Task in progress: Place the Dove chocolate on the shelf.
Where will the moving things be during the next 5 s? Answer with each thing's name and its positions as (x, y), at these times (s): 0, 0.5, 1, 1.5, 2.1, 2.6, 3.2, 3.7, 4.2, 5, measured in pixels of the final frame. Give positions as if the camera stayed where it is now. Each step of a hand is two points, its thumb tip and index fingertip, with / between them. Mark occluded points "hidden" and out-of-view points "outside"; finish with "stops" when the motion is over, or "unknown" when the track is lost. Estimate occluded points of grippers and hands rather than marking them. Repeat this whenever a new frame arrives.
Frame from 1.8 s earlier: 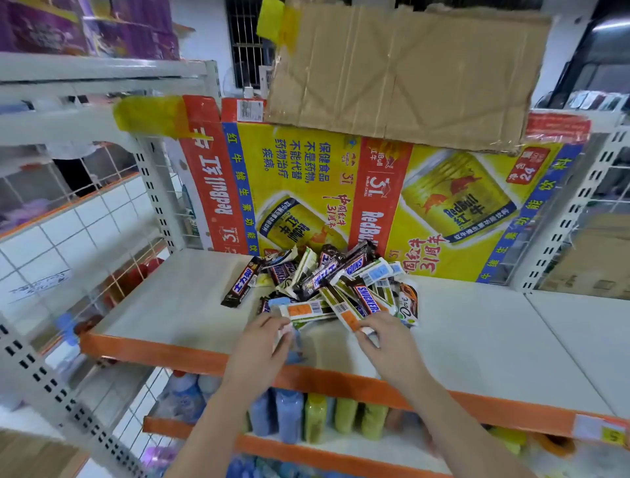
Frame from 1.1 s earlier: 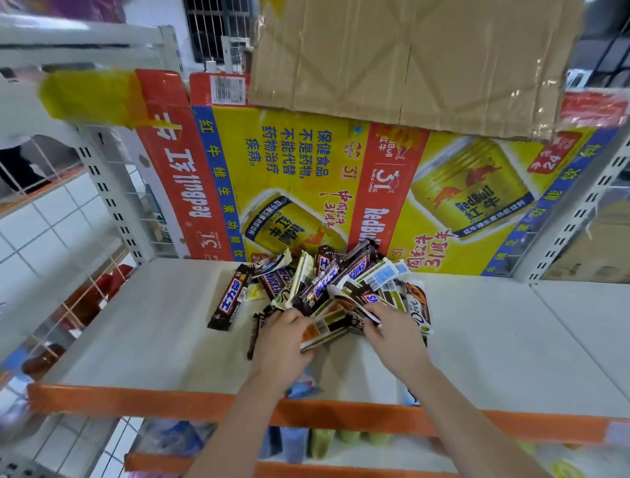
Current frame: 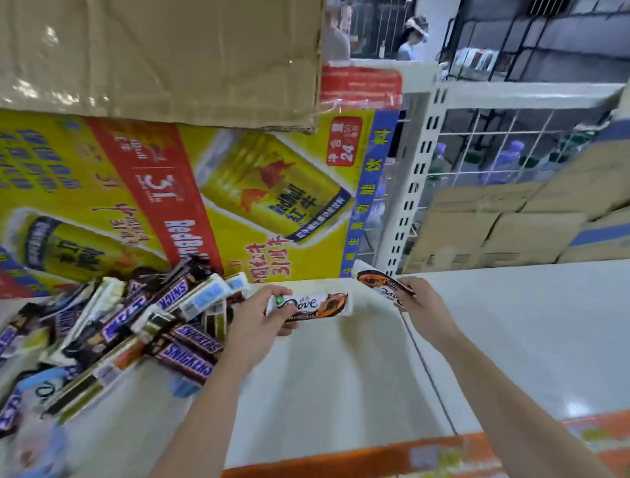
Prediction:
white and brown Dove bar: (311, 306) (386, 297) (387, 301) (386, 302) (389, 303) (388, 311) (389, 310) (389, 310) (387, 304) (393, 281)
white and brown Dove bar: (382, 282) (436, 272) (408, 275) (393, 277) (438, 256) (414, 269) (397, 281) (394, 278) (395, 276) hidden
left hand: (292, 306)/(292, 297) (373, 297)/(375, 292) (375, 300)/(377, 291) (372, 305)/(370, 296) (374, 306)/(375, 299) (371, 313)/(373, 303) (373, 312)/(373, 304) (372, 310)/(374, 302) (372, 304)/(371, 294) (379, 284)/(370, 275)
right hand: (401, 293)/(393, 288) (453, 275)/(443, 272) (426, 276)/(421, 266) (412, 277)/(412, 267) (444, 243)/(443, 240) (415, 289)/(429, 290) (422, 278)/(417, 270) (417, 272)/(416, 267) (427, 273)/(426, 262) (459, 317)/(450, 309)

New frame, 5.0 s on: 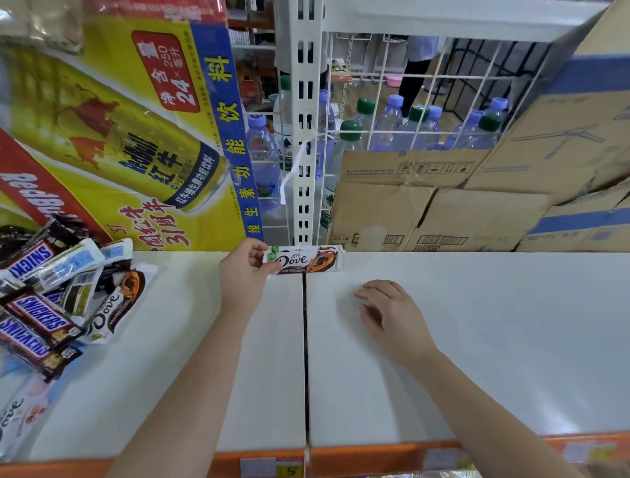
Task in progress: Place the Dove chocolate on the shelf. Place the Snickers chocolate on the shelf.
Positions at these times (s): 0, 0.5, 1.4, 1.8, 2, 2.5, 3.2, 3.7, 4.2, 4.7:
brown Snickers bar: (31, 342) (31, 342) (31, 342) (39, 347) (37, 337) (159, 343) (442, 323) (533, 268) (572, 263) outside
brown Snickers bar: (43, 315) (43, 315) (20, 317) (48, 308) (65, 304) (216, 316) (573, 370) outside outside outside
left hand: (282, 264)/(271, 252) (246, 267)/(239, 253) outside (19, 365)/(29, 322) (10, 344)/(36, 328) (137, 337)/(139, 349) (431, 334)/(438, 325) (530, 271)/(535, 264) (575, 255)/(576, 248) outside
right hand: (367, 309)/(359, 298) (335, 300)/(324, 286) (36, 334)/(50, 306) (83, 301)/(86, 295) (96, 307)/(89, 296) (241, 323)/(234, 314) (581, 383)/(569, 371) outside outside outside

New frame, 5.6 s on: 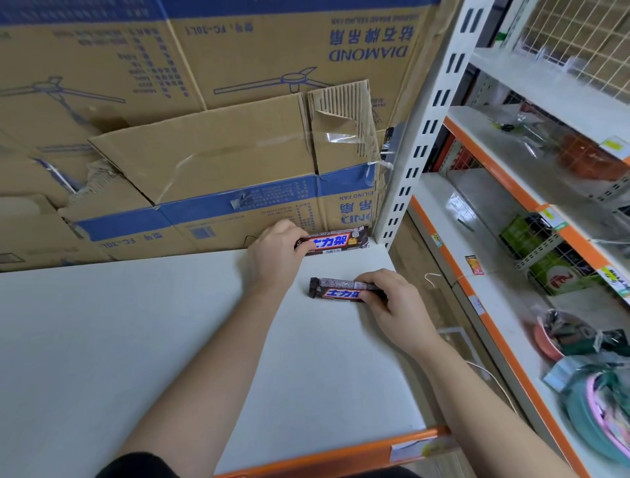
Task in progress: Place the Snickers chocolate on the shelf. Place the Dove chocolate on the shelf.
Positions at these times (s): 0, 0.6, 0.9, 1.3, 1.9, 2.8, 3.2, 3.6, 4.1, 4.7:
brown Snickers bar: (345, 291) (265, 254) (253, 250) (255, 248) (254, 249) (246, 247) stops
left hand: (311, 242)/(305, 239) (197, 288)/(196, 282) (190, 294)/(192, 286) (190, 295)/(192, 287) (186, 298)/(191, 287) outside outside outside outside outside
right hand: (364, 291)/(356, 285) (281, 258)/(276, 253) (270, 249)/(271, 247) (276, 243)/(274, 246) (266, 261)/(273, 246) (84, 330)/(81, 324) outside outside outside outside

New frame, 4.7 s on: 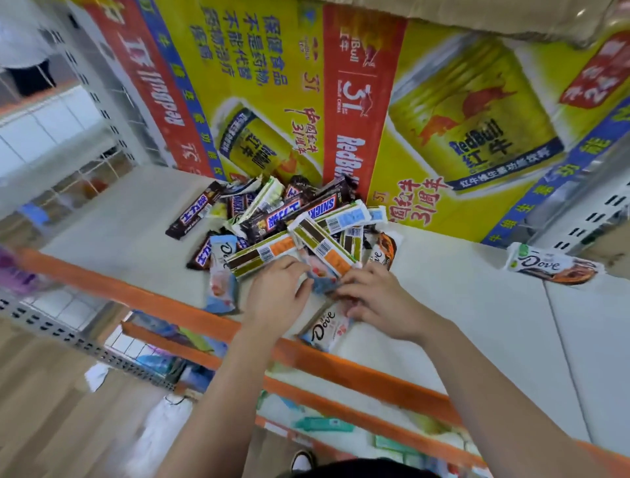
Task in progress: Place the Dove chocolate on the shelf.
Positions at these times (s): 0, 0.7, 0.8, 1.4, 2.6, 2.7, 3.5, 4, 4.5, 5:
light blue Dove bar: (330, 323) (306, 297) (306, 296) (321, 279) outside outside outside outside outside hidden
light blue Dove bar: (222, 274) (226, 278) (226, 278) (233, 244) (607, 321) (617, 326) (626, 328) outside outside outside
left hand: (309, 276)/(310, 266) (218, 246)/(222, 227) (222, 245)/(221, 228) (205, 199)/(213, 206) (592, 320)/(599, 307) (604, 327)/(603, 316) (619, 324)/(625, 312) outside outside outside
right hand: (344, 307)/(332, 292) (318, 296)/(318, 281) (318, 295)/(319, 282) (333, 283)/(336, 273) outside outside outside outside outside outside

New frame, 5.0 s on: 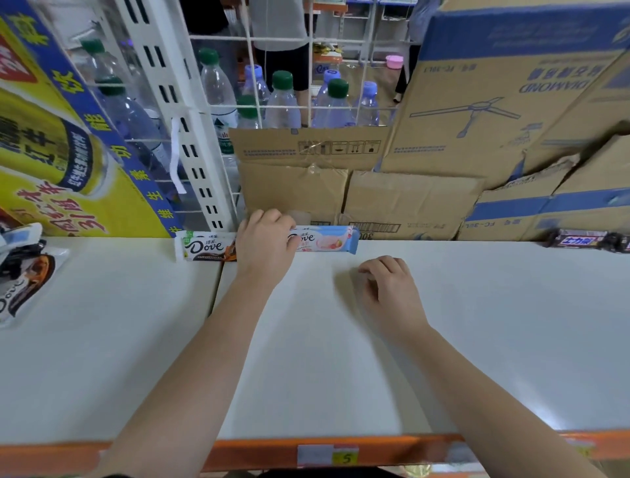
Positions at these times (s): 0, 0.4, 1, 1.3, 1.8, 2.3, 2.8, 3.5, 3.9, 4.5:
white and brown Dove bar: outside outside outside outside outside (21, 272) (63, 266) (86, 272) (79, 264) (203, 252)
light blue Dove bar: hidden outside outside outside outside outside outside outside outside (128, 334)
left hand: (295, 237)/(291, 229) (176, 270)/(178, 263) outside outside outside outside outside outside outside (95, 349)/(108, 318)
right hand: (369, 280)/(362, 278) (243, 277)/(234, 272) outside outside outside (20, 283)/(26, 260) (56, 281)/(59, 267) (77, 276)/(78, 271) (66, 259)/(66, 253) (191, 266)/(187, 252)

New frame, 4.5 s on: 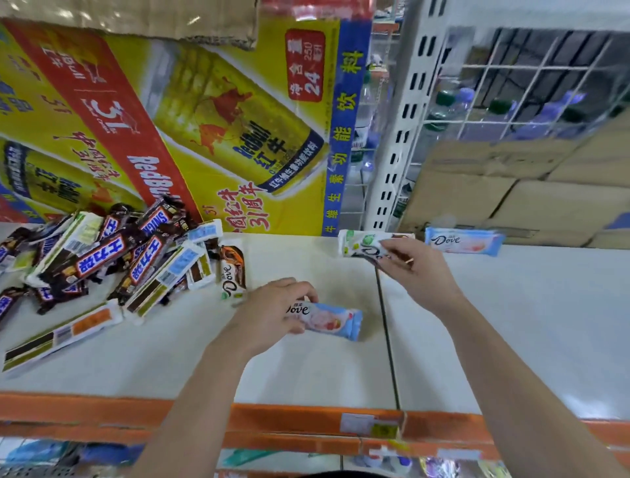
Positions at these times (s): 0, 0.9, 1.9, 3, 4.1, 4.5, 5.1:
white and brown Dove bar: (379, 248) (364, 245) (373, 248) stops
light blue Dove bar: (323, 318) (356, 312) (465, 262) (495, 244) (439, 248) stops
white and brown Dove bar: (232, 272) (232, 272) (232, 272) (232, 272) (238, 275) (243, 276) (301, 265)
white Dove bar with blue swirl: (164, 280) (164, 280) (164, 280) (164, 280) (174, 271) (160, 264) (208, 268)
left hand: (304, 329)/(317, 302) (333, 319)/(340, 294) (434, 262)/(438, 252) (461, 252)/(453, 246) (167, 305)/(157, 282) (141, 280)/(146, 279) (201, 269)/(192, 262)
right hand: (382, 260)/(376, 248) (372, 251)/(373, 245) (501, 295)/(495, 292) (503, 300)/(498, 297) (242, 278)/(214, 280) (253, 276)/(235, 268) (302, 271)/(296, 258)

